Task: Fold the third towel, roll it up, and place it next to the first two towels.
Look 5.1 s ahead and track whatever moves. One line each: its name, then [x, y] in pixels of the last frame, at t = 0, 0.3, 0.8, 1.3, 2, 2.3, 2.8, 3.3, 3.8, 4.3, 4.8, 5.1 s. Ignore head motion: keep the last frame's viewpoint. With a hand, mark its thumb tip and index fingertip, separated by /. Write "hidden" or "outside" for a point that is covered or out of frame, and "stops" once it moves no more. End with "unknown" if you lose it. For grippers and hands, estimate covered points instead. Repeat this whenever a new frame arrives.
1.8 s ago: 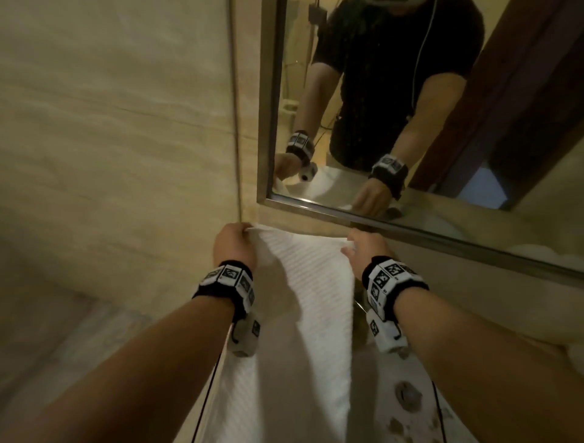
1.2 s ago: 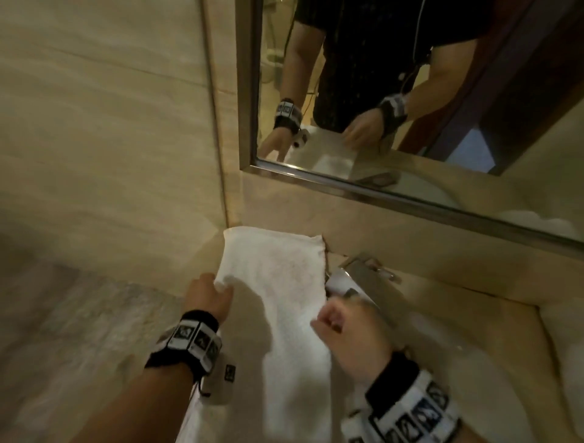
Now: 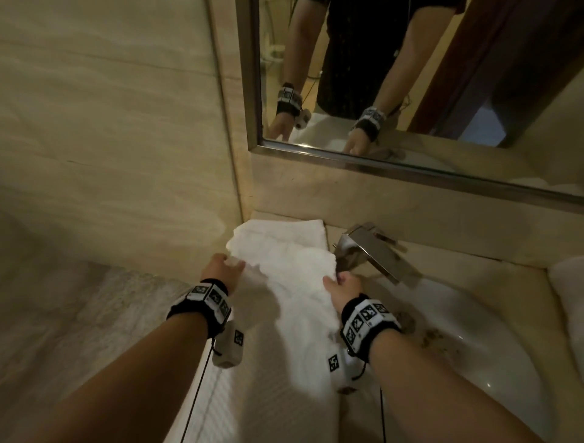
white textured towel: [278, 338] [278, 355] [271, 396] [268, 399] outside outside [262, 429] [264, 415] [266, 415] [265, 414] [265, 404] [268, 396]
left hand: [243, 261]/[226, 258] [234, 317]/[214, 300] outside outside outside outside outside outside outside outside outside outside
right hand: [322, 277]/[328, 281] [328, 343]/[344, 326] outside outside outside outside outside outside outside outside outside outside

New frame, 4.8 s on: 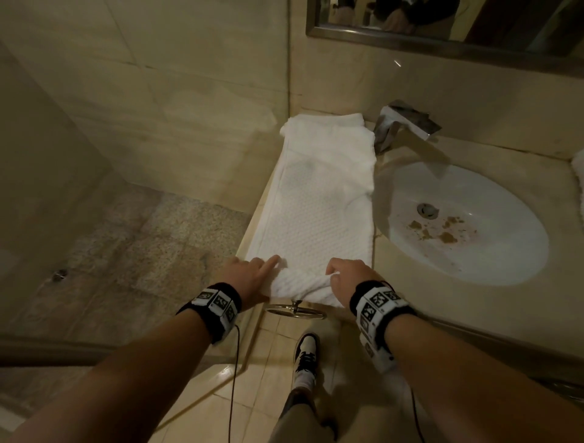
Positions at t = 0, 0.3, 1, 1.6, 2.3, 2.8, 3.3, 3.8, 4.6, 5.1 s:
white textured towel: [319, 210] [321, 208] [325, 189] [331, 181] [327, 186] [323, 196] [325, 197] [324, 205] [328, 219] [330, 225]
left hand: [273, 297]/[278, 260] [267, 286]/[281, 272] [278, 267]/[287, 243] [287, 212]/[291, 196] [294, 239]/[297, 219] [295, 240]/[299, 235] [305, 248]/[304, 227] [302, 252]/[311, 234] [311, 270]/[320, 230] [314, 259]/[319, 221]
right hand: [338, 273]/[328, 275] [337, 266]/[328, 263] [341, 244]/[339, 225] [341, 238]/[341, 226] [339, 245]/[334, 232] [342, 269]/[334, 234] [344, 266]/[328, 222] [348, 268]/[329, 225] [342, 271]/[332, 236] [339, 265]/[335, 225]

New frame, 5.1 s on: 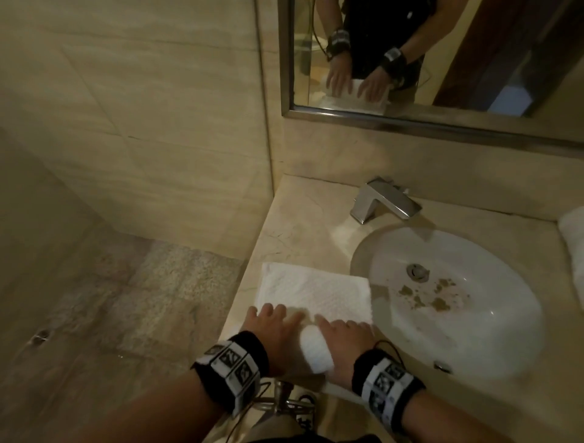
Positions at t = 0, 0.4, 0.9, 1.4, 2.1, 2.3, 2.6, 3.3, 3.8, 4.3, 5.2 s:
white textured towel: [312, 320] [310, 343] [317, 331] [315, 324] [387, 288] [467, 280] [565, 251] [566, 244] outside outside outside
left hand: [294, 366]/[300, 315] [273, 381]/[302, 335] [294, 342]/[309, 307] [303, 313]/[279, 306] [381, 244]/[356, 244] [467, 239]/[435, 233] [575, 207]/[529, 217] outside/[533, 232] outside/[571, 251] outside/[580, 230] outside/[575, 248]
right hand: [322, 368]/[318, 316] [317, 387]/[309, 321] [317, 365]/[316, 308] [318, 358]/[323, 312] [399, 327]/[394, 289] [508, 339]/[468, 297] outside/[574, 288] outside outside outside outside

